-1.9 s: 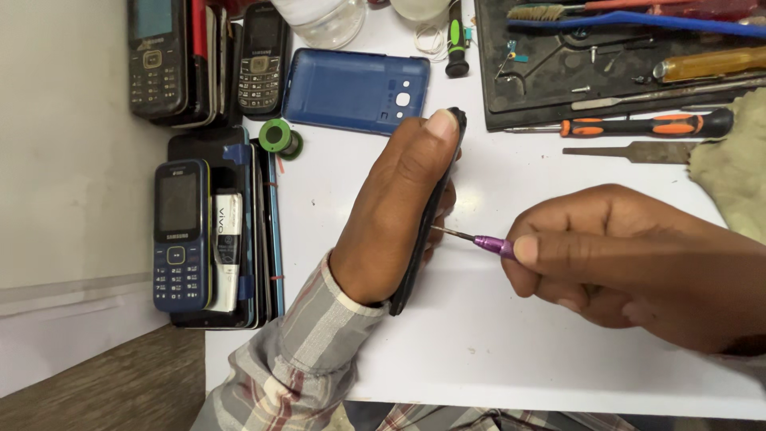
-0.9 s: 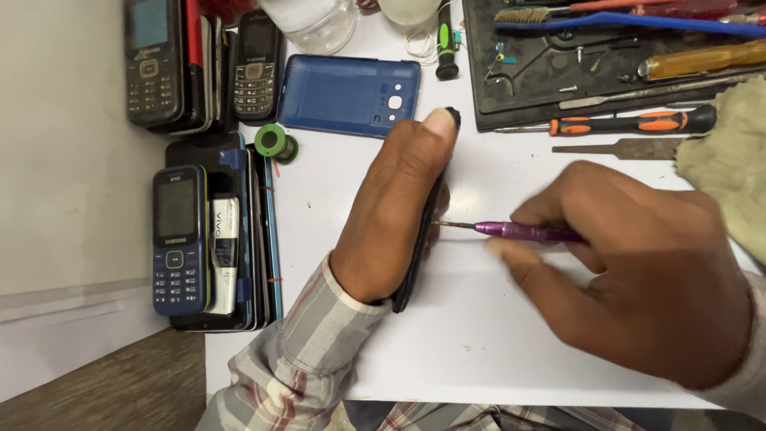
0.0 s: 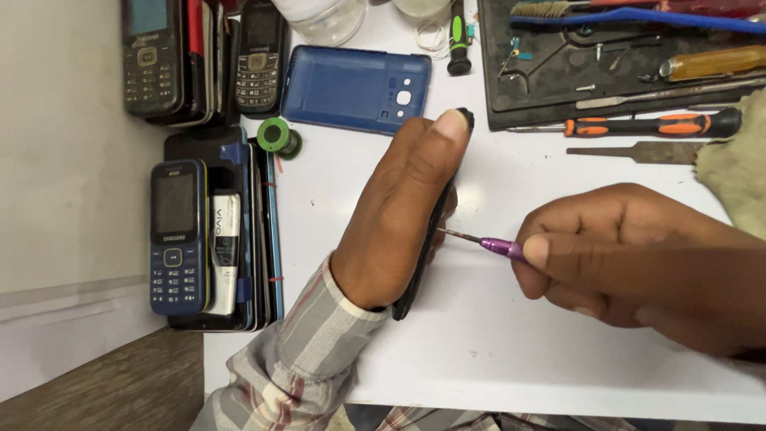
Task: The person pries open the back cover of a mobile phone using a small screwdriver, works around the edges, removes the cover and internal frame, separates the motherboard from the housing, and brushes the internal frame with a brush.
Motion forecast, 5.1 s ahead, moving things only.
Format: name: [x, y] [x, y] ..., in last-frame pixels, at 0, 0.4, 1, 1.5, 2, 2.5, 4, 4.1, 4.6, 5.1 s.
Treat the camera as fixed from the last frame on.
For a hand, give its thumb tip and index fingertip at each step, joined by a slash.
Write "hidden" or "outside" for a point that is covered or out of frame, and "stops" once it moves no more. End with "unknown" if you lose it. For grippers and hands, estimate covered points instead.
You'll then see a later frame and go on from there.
black smartphone: [434, 215] [438, 217] [425, 225] [407, 218] [388, 207] [401, 203] [418, 212] [416, 216] [411, 211] [411, 210]
purple precision screwdriver: [517, 250] [520, 248] [531, 251] [547, 215] [489, 301] [490, 316] [499, 307] stops
left hand: [439, 123]/[444, 182] [444, 121]/[448, 182] [424, 130]/[461, 177] [351, 113]/[490, 165] [351, 124]/[436, 143] [358, 130]/[438, 127] [415, 141]/[444, 166] [419, 141]/[447, 161] [411, 133]/[436, 156] [408, 137]/[438, 157]
right hand: [524, 248]/[550, 287] [541, 275]/[542, 267] [525, 267]/[544, 250] [536, 243]/[540, 212] [503, 321]/[502, 298] [503, 339]/[493, 311] [501, 331]/[502, 301] [511, 317]/[504, 312] [501, 329]/[506, 306] [505, 329]/[507, 309]

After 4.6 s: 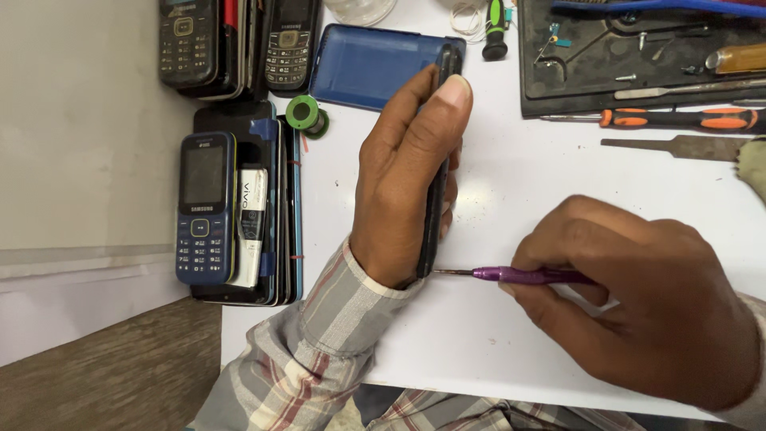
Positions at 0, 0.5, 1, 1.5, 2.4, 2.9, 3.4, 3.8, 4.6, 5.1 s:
black smartphone: [439, 170] [439, 169] [441, 167] [445, 169] [440, 166] [438, 164] [437, 164] [440, 164] [437, 163] [414, 134]
purple precision screwdriver: [519, 275] [522, 276] [519, 275] [509, 275] [524, 274] [521, 273] [523, 275] [513, 272] [523, 273] [546, 225]
left hand: [448, 84]/[468, 115] [445, 88]/[470, 117] [449, 88]/[475, 110] [454, 84]/[478, 110] [447, 85]/[473, 106] [443, 84]/[470, 108] [440, 78]/[468, 103] [445, 84]/[470, 114] [445, 77]/[472, 104] [471, 119]/[426, 73]
right hand: [517, 298]/[524, 276] [522, 299]/[525, 279] [521, 297]/[521, 284] [533, 287]/[525, 287] [520, 300]/[538, 268] [520, 297]/[524, 274] [528, 297]/[526, 270] [528, 287]/[519, 276] [524, 296]/[523, 272] [546, 246]/[543, 225]

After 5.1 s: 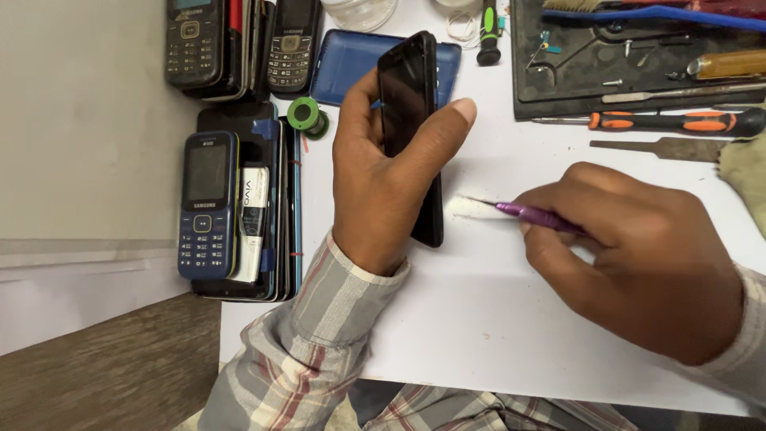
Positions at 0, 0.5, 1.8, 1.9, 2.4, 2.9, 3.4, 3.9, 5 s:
black smartphone: [410, 129] [464, 121] [225, 158] [220, 163] [237, 163] [376, 175] [440, 259] [391, 208] [362, 174]
purple precision screwdriver: [534, 215] [587, 192] [421, 212] [416, 151] [361, 54] [474, 183] [556, 169] [524, 149] [567, 102]
left hand: [463, 114]/[422, 74] [530, 147]/[426, 51] [169, 132]/[203, 74] [156, 137]/[196, 79] [155, 127]/[226, 75] [309, 120]/[385, 84] [439, 125]/[520, 212] [424, 159]/[487, 81] [330, 93]/[419, 59]
right hand: [533, 236]/[531, 215] [558, 201]/[566, 188] [430, 228]/[444, 215] [411, 177]/[442, 171] [340, 76]/[359, 63] [473, 211]/[468, 240] [537, 202]/[515, 193] [549, 169]/[538, 149] [603, 113]/[585, 113]

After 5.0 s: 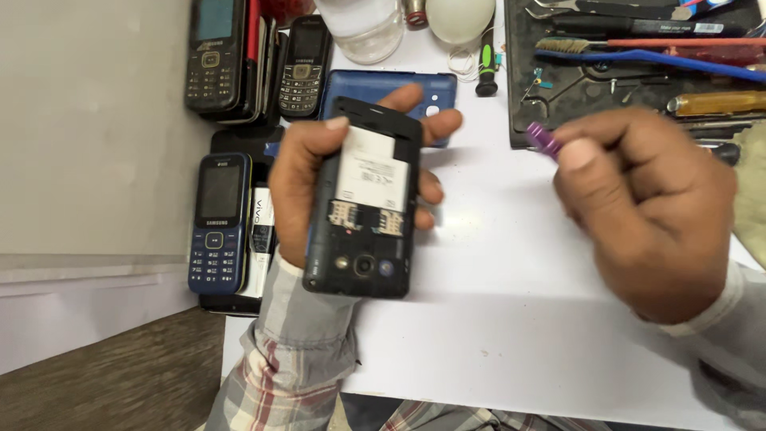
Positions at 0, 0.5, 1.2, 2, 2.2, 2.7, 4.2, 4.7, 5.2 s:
black smartphone: [364, 198] [298, 197] [333, 207] [386, 175] [392, 168] [393, 163] [472, 199] [478, 198] [485, 207]
purple precision screwdriver: [545, 140] [527, 138] [692, 62] [486, 229] [463, 263] [462, 263] [556, 137] [559, 139] [570, 130]
left hand: [337, 127]/[417, 98] [218, 132]/[321, 92] [261, 130]/[360, 108] [350, 117]/[412, 116] [376, 127]/[413, 111] [385, 124]/[407, 100] [369, 167]/[349, 104] [392, 166]/[375, 121] [511, 250]/[463, 152]
right hand: [574, 152]/[560, 150] [534, 159]/[535, 153] [734, 58]/[675, 86] [496, 252]/[493, 226] [469, 285]/[466, 254] [467, 280]/[463, 255] [516, 182]/[509, 187] [515, 191]/[513, 148] [531, 171]/[511, 130]

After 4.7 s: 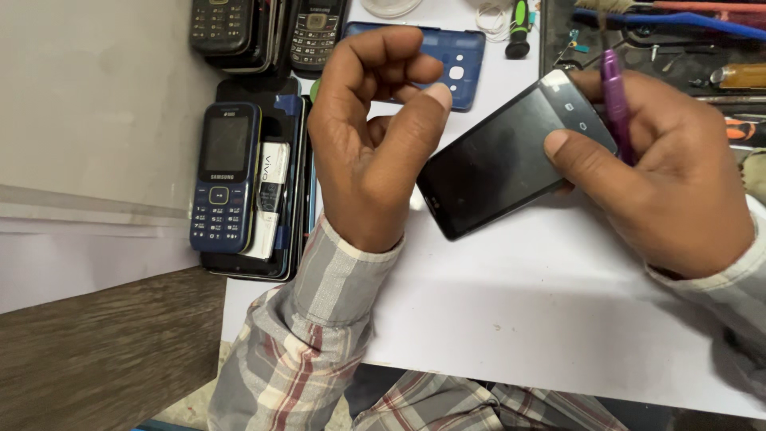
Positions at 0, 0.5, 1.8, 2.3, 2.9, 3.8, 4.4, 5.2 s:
black smartphone: [515, 156] [525, 163] [522, 156] [528, 168] [480, 110] [436, 98] [405, 90] [397, 90]
purple precision screwdriver: [614, 90] [628, 79] [628, 89] [623, 89] [589, 123] [502, 224] [521, 193] [524, 207]
left hand: [435, 106]/[417, 57] [556, 205]/[506, 102] [517, 134]/[478, 73] [540, 161]/[485, 71] [508, 112]/[491, 106] [456, 77]/[451, 88] [353, 45]/[463, 63] [332, 42]/[465, 59]
right hand: [559, 147]/[558, 102] [580, 125]/[558, 82] [573, 137]/[589, 57] [580, 141]/[582, 82] [589, 156]/[563, 143] [507, 236]/[480, 206] [527, 211]/[521, 182] [531, 218]/[532, 203]

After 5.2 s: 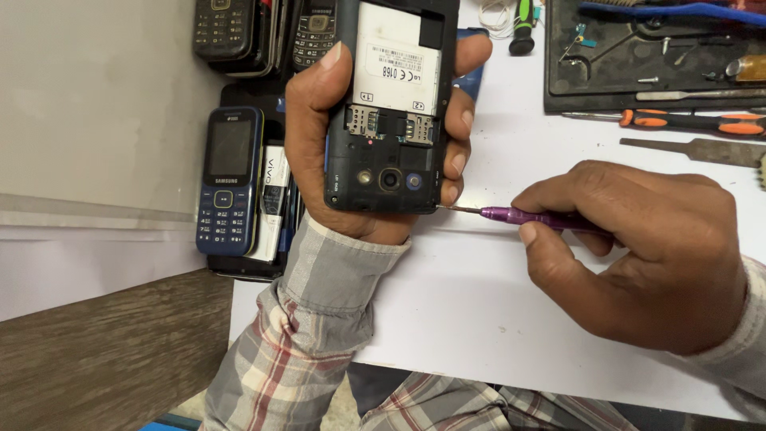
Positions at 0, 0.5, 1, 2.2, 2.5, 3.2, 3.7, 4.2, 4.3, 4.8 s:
black smartphone: [390, 102] [392, 102] [383, 105] [406, 109] [448, 119] [438, 111] [453, 116] [445, 119] stops
purple precision screwdriver: [522, 217] [529, 216] [520, 215] [510, 218] [498, 219] [513, 222] [486, 225] [489, 220] [512, 222] [519, 225]
left hand: [323, 56]/[459, 69] [325, 54]/[462, 65] [316, 55]/[450, 68] [369, 78]/[463, 66] [450, 130]/[499, 78] [438, 102]/[493, 82] [464, 136]/[499, 93] [456, 124]/[490, 97] [449, 123]/[493, 99] [450, 121]/[496, 97]
right hand: [528, 228]/[530, 212] [545, 221]/[540, 211] [542, 214]/[529, 211] [513, 231]/[519, 212] [515, 228]/[507, 225] [531, 232]/[504, 219] [496, 229]/[491, 248] [499, 238]/[492, 216] [490, 240]/[514, 211] [508, 241]/[525, 233]

